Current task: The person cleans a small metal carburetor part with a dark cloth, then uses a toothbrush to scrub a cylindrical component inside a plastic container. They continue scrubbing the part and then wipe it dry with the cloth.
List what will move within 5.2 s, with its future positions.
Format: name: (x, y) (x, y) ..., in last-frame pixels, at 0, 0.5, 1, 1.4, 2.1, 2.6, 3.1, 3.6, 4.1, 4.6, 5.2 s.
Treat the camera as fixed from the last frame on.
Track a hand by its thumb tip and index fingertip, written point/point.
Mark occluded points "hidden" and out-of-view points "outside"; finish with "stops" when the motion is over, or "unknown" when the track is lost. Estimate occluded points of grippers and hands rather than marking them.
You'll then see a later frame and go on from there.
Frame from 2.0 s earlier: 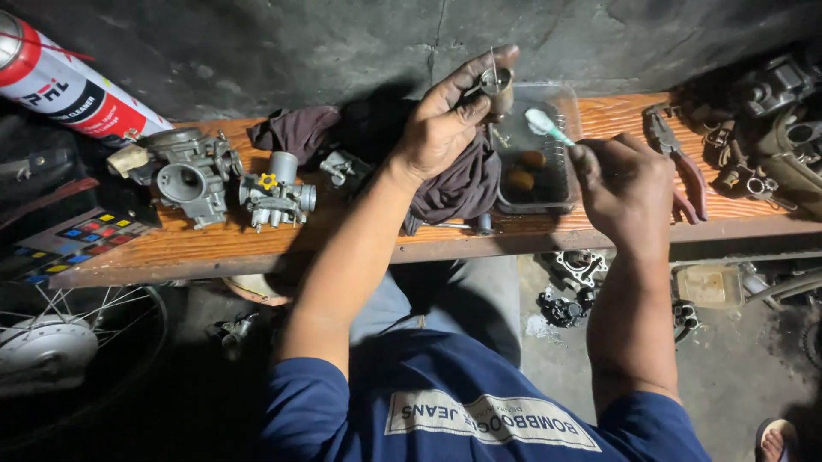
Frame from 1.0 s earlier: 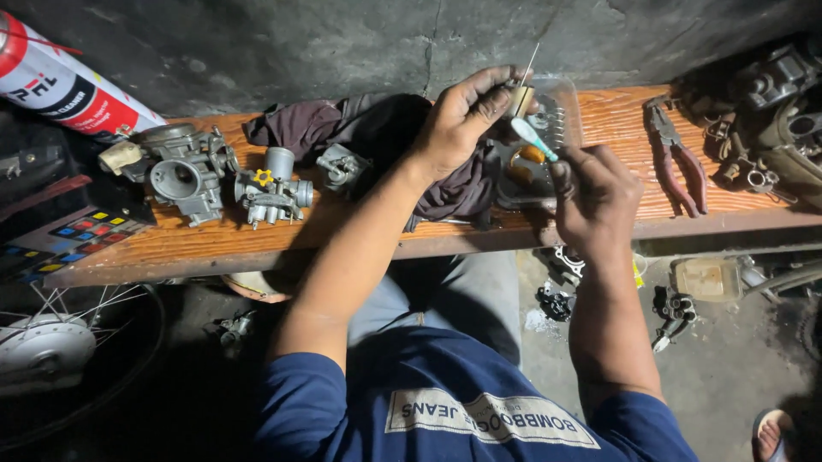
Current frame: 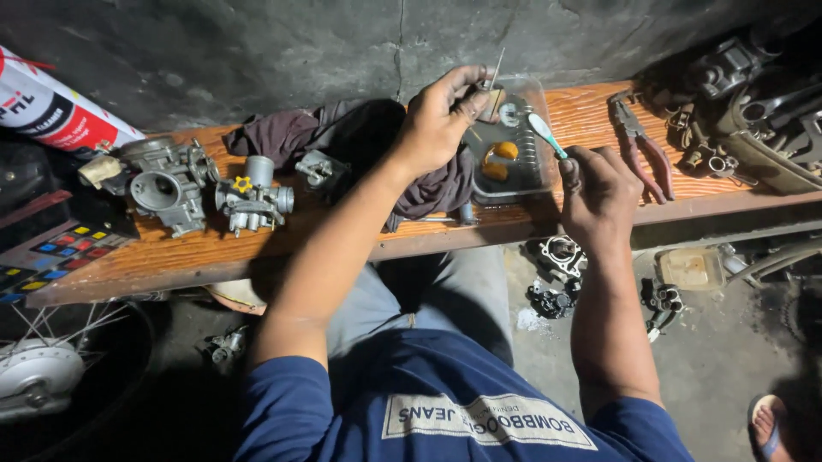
brass carburetor slide with needle: (489, 104) (511, 90) (512, 93) (508, 95) (508, 95) (501, 97) stops
green and white toothbrush: (557, 149) (550, 101) (546, 133) (535, 124) (537, 123) (538, 103) (532, 120) (525, 121) (523, 109) (525, 126) (518, 130)
left hand: (487, 98)/(494, 80) (507, 90)/(517, 65) (505, 92)/(518, 71) (501, 93)/(514, 78) (499, 102)/(511, 80) (490, 91)/(501, 86) (477, 80)/(501, 77) (478, 82)/(496, 81) (484, 87)/(492, 71) (488, 94)/(494, 70) (491, 98)/(494, 73)
right hand: (567, 160)/(564, 155) (565, 112)/(564, 104) (559, 147)/(555, 135) (545, 137)/(539, 147) (546, 136)/(541, 126) (549, 115)/(547, 99) (543, 131)/(540, 118) (537, 132)/(535, 126) (543, 112)/(547, 127) (539, 139)/(536, 150) (533, 144)/(538, 169)

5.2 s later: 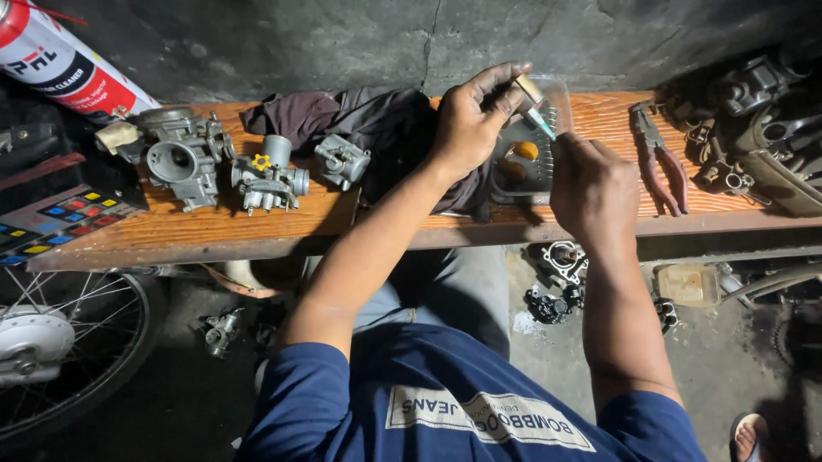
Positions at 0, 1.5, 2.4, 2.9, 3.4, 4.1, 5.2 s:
brass carburetor slide with needle: (527, 94) (531, 96) (521, 100) (490, 133) (359, 148) (357, 146) (386, 148)
green and white toothbrush: (547, 130) (562, 127) (565, 123) (553, 133) (556, 149) (559, 174) (559, 174)
dark maroon cloth: (462, 190) (462, 190) (462, 190) (462, 190) (462, 190) (408, 153) (386, 154)
left hand: (522, 95)/(527, 70) (530, 96)/(532, 80) (502, 94)/(523, 72) (497, 147)/(458, 72) (366, 158)/(326, 116) (362, 151)/(336, 121) (399, 163)/(389, 117)
right hand: (561, 144)/(563, 171) (579, 147)/(570, 145) (574, 142)/(579, 136) (546, 150)/(560, 121) (502, 119)/(511, 99) (432, 61)/(438, 64) (394, 150)/(407, 121)

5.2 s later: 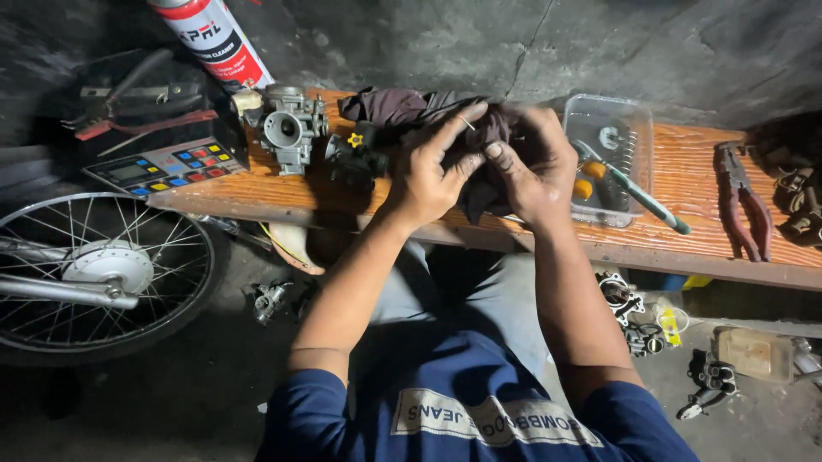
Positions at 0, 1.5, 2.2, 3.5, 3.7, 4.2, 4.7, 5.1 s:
brass carburetor slide with needle: (478, 136) (474, 148) (467, 148) (505, 125) (508, 123) (510, 123) (487, 136) (474, 145)
dark maroon cloth: (488, 133) (497, 124) (489, 124) (502, 154) (501, 154) (503, 151) (500, 118) (492, 124)
left hand: (485, 153)/(488, 108) (483, 158)/(470, 136) (464, 157)/(467, 140) (496, 174)/(488, 133) (484, 164)/(486, 145) (490, 180)/(484, 133) (496, 156)/(484, 115) (484, 153)/(483, 124)
right hand: (486, 138)/(503, 114) (493, 140)/(497, 132) (467, 157)/(482, 133) (531, 120)/(538, 118) (532, 119)/(539, 115) (532, 118)/(541, 114) (508, 138)/(525, 128) (494, 146)/(505, 139)

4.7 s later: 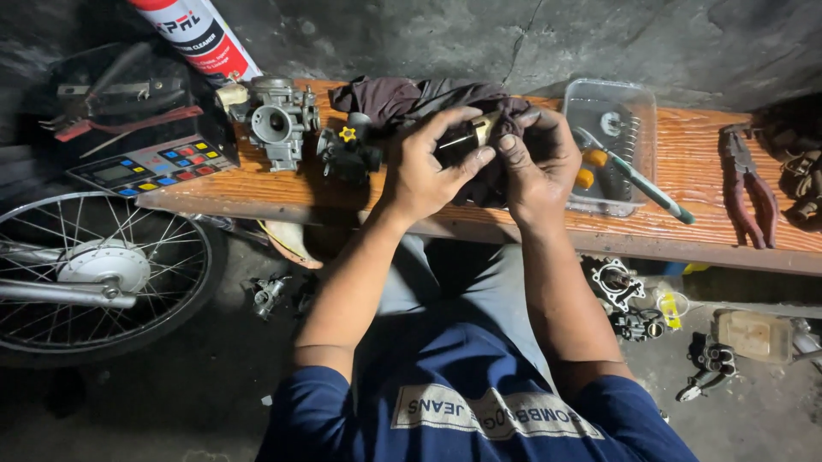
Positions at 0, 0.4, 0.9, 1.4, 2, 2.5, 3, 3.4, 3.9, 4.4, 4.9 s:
brass carburetor slide with needle: (482, 130) (468, 140) (469, 147) (470, 143) (470, 150) (467, 149) (473, 154) (467, 147) (473, 147) (472, 150) (467, 151)
left hand: (492, 150)/(478, 107) (479, 148)/(477, 117) (472, 160)/(479, 131) (461, 156)/(468, 131) (473, 159)/(474, 138) (473, 153)/(475, 132) (478, 161)/(476, 139) (470, 153)/(478, 130) (482, 164)/(472, 128) (482, 166)/(467, 136) (471, 163)/(465, 134)
right hand: (504, 132)/(522, 120) (489, 141)/(501, 133) (484, 144)/(500, 132) (503, 138)/(507, 127) (492, 130)/(507, 126) (467, 156)/(482, 150) (490, 135)/(503, 134) (505, 133)/(520, 126) (494, 136)/(510, 134) (498, 133)/(515, 130) (475, 144)/(492, 135)

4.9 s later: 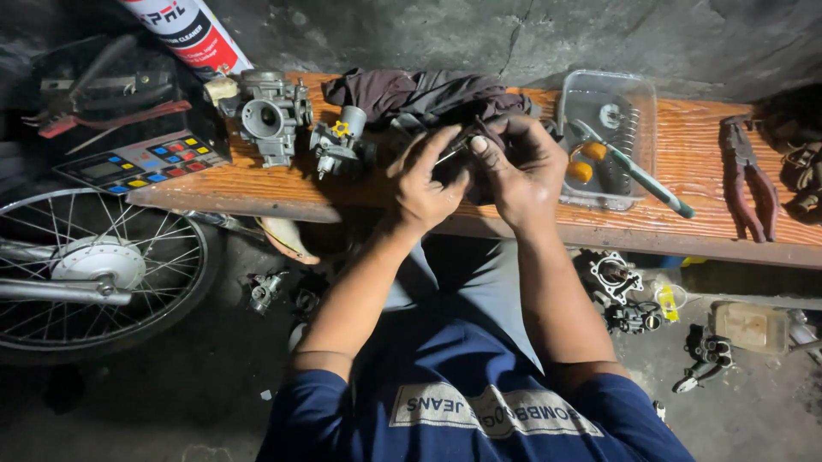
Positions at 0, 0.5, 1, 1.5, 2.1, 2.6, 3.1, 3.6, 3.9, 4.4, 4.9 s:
brass carburetor slide with needle: (464, 145) (468, 135) (464, 149) (454, 117) (461, 120) (479, 137) (465, 146) (450, 128) (460, 143) (463, 148) (453, 141)
dark maroon cloth: (482, 109) (493, 124) (479, 108) (483, 112) (488, 115) (492, 110) (483, 110) (495, 138) (500, 136) (494, 124) (483, 121)
left hand: (468, 158)/(461, 128) (469, 152)/(454, 123) (468, 159)/(463, 136) (454, 131)/(441, 108) (467, 134)/(451, 105) (475, 158)/(468, 126) (465, 156)/(465, 134) (451, 144)/(433, 116) (460, 160)/(445, 131) (463, 164)/(451, 137) (455, 157)/(438, 124)
right hand: (472, 138)/(490, 129) (513, 117)/(525, 118) (483, 127)/(497, 124) (479, 136)/(495, 134) (502, 118)/(513, 115) (508, 112)/(518, 113) (485, 124)/(496, 123) (542, 100)/(534, 109) (542, 101)/(543, 98) (533, 101)/(532, 82) (508, 132)/(511, 137)

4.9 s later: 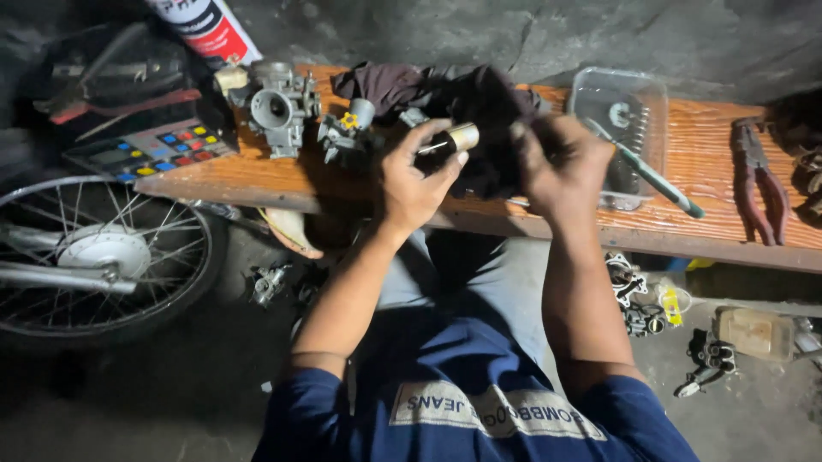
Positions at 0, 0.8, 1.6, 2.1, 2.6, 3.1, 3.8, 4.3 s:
brass carburetor slide with needle: (461, 137) (468, 151) (469, 149) (475, 149) (465, 149) (472, 148) (468, 149) (471, 138)
left hand: (463, 153)/(447, 120) (476, 163)/(468, 133) (476, 159)/(465, 139) (477, 159)/(472, 142) (472, 154)/(456, 123) (479, 151)/(467, 143) (471, 148)/(471, 139) (477, 152)/(454, 124)
right hand: (517, 129)/(520, 135) (475, 157)/(497, 121) (482, 152)/(497, 137) (495, 135)/(508, 127) (477, 151)/(488, 135) (492, 133)/(508, 127) (487, 134)/(500, 126) (523, 118)/(532, 120)

